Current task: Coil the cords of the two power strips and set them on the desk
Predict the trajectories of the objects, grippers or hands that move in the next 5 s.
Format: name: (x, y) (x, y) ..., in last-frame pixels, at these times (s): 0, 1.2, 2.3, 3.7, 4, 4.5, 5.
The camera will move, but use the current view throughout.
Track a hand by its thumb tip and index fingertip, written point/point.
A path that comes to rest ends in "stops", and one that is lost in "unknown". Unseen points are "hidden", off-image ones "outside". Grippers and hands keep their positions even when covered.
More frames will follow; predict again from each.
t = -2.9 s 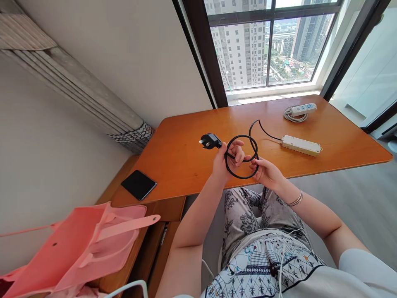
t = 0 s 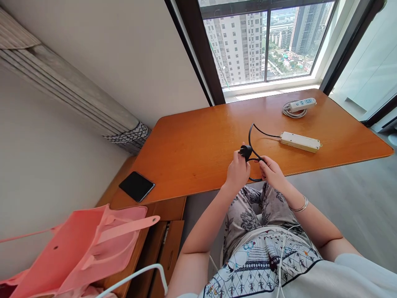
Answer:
left hand: (248, 162)/(247, 151) (242, 145)/(245, 154) (237, 148)/(245, 153) (237, 148)/(243, 151) (234, 147)/(240, 150) (233, 144)/(239, 151) (234, 144)/(237, 152)

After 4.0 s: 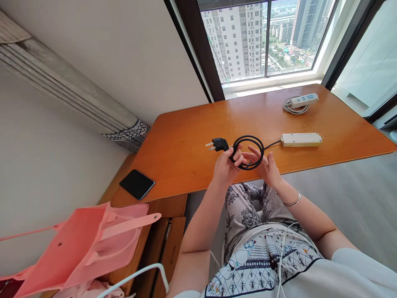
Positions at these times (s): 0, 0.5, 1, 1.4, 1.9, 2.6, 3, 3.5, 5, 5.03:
cream power strip with black cord: (302, 140) (302, 140) (302, 140) (303, 140) (303, 140) (303, 140) (303, 140) (306, 137) (278, 148) (277, 148)
left hand: (234, 144)/(240, 147) (233, 142)/(239, 149) (234, 142)/(238, 150) (243, 149)/(240, 149) (247, 153)/(244, 144) (239, 144)/(234, 156) (224, 138)/(224, 152) (244, 150)/(237, 160) (261, 151)/(258, 150) (261, 151)/(257, 150)
right hand: (269, 152)/(244, 153) (242, 175)/(233, 174) (242, 178)/(239, 172) (257, 154)/(252, 146) (258, 153)/(252, 147) (260, 154)/(256, 147) (250, 164)/(245, 169) (257, 156)/(256, 148) (266, 162)/(270, 166) (267, 160)/(270, 164)

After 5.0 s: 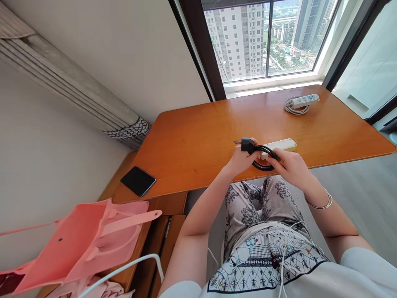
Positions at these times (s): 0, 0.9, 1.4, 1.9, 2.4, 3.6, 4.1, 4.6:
cream power strip with black cord: (277, 147) (266, 156) (262, 166) (261, 151) (260, 155) (331, 125) stops
left hand: (262, 150)/(258, 149) (239, 134)/(237, 146) (241, 141)/(238, 147) (247, 140)/(252, 153) (254, 155)/(261, 158) (257, 146)/(259, 144) (258, 149)/(260, 147) (258, 150)/(260, 148)
right hand: (267, 158)/(271, 163) (264, 166)/(260, 150) (265, 177)/(259, 159) (264, 139)/(266, 124) (264, 137)/(265, 137) (329, 124)/(333, 123) (328, 124)/(340, 124) (334, 127)/(347, 125)

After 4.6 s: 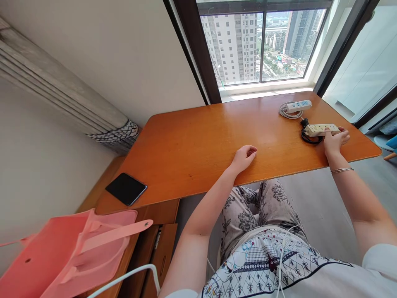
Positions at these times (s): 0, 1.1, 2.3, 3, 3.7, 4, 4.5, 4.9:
left hand: (255, 153)/(257, 151) (254, 154)/(257, 153) (229, 140)/(231, 138) stops
right hand: (326, 130)/(338, 129) (253, 142)/(251, 142) stops

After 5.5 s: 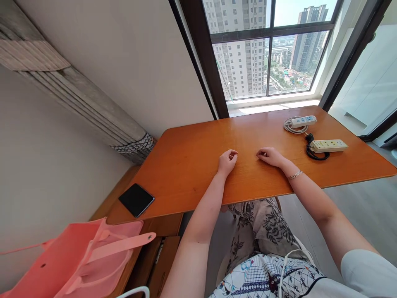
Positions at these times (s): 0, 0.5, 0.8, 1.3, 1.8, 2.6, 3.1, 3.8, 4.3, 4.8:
cream power strip with black cord: (329, 146) (329, 146) (329, 146) (329, 146) (329, 146) (325, 146) (283, 153) (320, 140) (318, 141) (351, 141)
left hand: (236, 156)/(237, 155) (237, 156)/(239, 156) (238, 156)/(239, 156) (238, 157)/(240, 157) (238, 157)/(240, 157) (242, 159)/(244, 159) (254, 167)/(248, 147) (204, 149)/(211, 146) (176, 153)/(182, 153) (147, 167)/(150, 167)
right hand: (258, 156)/(256, 157) (258, 158)/(256, 159) (258, 158)/(256, 159) (257, 159)/(255, 159) (257, 161)/(255, 162) (321, 154)/(318, 143) (275, 157)/(275, 140) (315, 143)/(318, 130) (316, 144)/(318, 132) (342, 141)/(349, 130)

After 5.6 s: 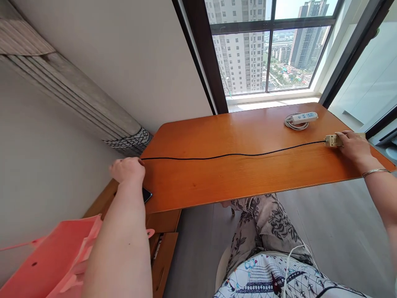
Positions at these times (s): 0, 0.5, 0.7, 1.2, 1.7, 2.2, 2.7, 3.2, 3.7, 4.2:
cream power strip with black cord: (343, 140) (335, 138) stops
white power strip with grey cord: (304, 118) (304, 118) (304, 118) (297, 125) (251, 140) (257, 144) (263, 142) (259, 154) stops
left hand: (139, 165)/(143, 165) (161, 158)/(162, 161) (190, 152)/(194, 151) (236, 161)/(242, 158) (254, 143)/(254, 140) (245, 154)/(247, 150) (234, 134)/(234, 138) (240, 142)/(237, 143) (245, 145)/(241, 146) (268, 169)/(264, 170)
right hand: (338, 143)/(334, 134) (328, 136)/(321, 130) (307, 132)/(304, 125) (286, 135)/(285, 133) (259, 142)/(251, 140) (257, 150)/(254, 138) (261, 151)/(263, 138) (256, 160)/(255, 152) (252, 168)/(252, 151) (252, 169)/(249, 151)

